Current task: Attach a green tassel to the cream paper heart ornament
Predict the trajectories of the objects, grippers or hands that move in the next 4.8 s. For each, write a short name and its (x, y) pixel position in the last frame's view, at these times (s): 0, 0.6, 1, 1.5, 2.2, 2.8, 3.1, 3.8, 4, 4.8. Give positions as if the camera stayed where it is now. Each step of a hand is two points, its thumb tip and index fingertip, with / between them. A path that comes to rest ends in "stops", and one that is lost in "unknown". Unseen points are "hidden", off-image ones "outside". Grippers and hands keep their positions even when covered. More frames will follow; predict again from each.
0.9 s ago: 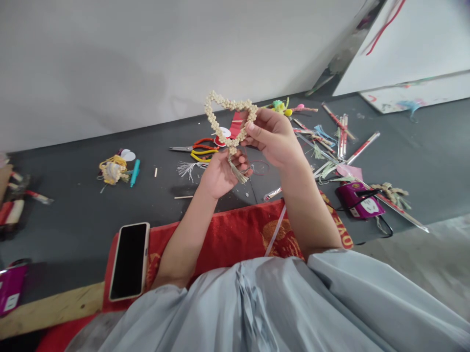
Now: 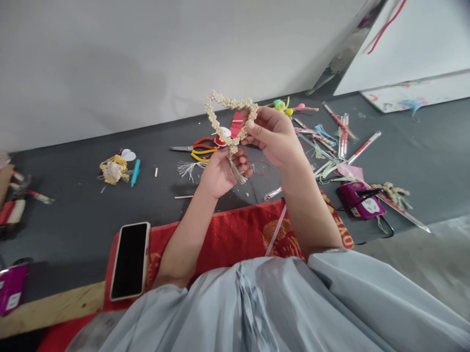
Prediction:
cream woven paper heart: (231, 119) (230, 119) (235, 115) (241, 118) (249, 118) (247, 120) (244, 121) (229, 135) stops
pale green tassel: (237, 173) (237, 174) (237, 171) (239, 164) (242, 161) (251, 159) (241, 155) (237, 163) (235, 167) (234, 162)
left hand: (230, 145)/(237, 155) (228, 147)/(236, 156) (233, 144)/(239, 155) (248, 161)/(249, 164) (252, 171)/(248, 178) (229, 168)/(226, 175) (230, 165)/(227, 169) (234, 161)/(205, 121) (230, 160)/(207, 121) (224, 150)/(214, 143)
right hand: (240, 120)/(239, 118) (237, 127)/(235, 117) (241, 118)/(242, 114) (248, 118)/(247, 116) (257, 122)/(256, 120) (255, 125)/(254, 120) (252, 127)/(251, 118) (238, 138)/(234, 131) (240, 138)/(235, 130) (242, 133)/(242, 121)

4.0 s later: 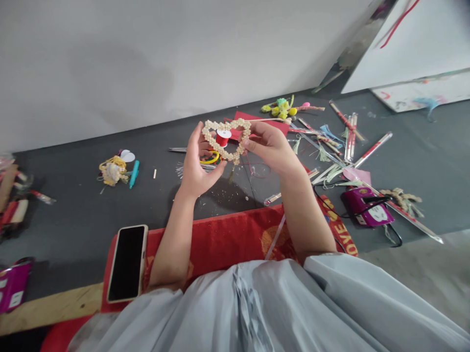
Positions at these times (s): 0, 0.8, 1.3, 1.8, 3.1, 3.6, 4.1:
cream woven paper heart: (226, 138) (223, 137) (230, 135) (230, 133) (227, 136) (219, 134) (217, 133)
thin red thread: (250, 170) (250, 170) hidden hidden (250, 155) (275, 122) hidden
left hand: (228, 166)/(203, 124) (221, 156)/(211, 147) (226, 156)/(222, 147) (227, 155)/(220, 146) (226, 155)/(215, 147) (219, 149)/(206, 148) (216, 147)/(205, 147)
right hand: (237, 143)/(233, 134) (239, 138)/(241, 124) (232, 151)/(222, 149) (234, 154)/(231, 157) (249, 130)/(253, 136) (323, 106)/(311, 121) unknown

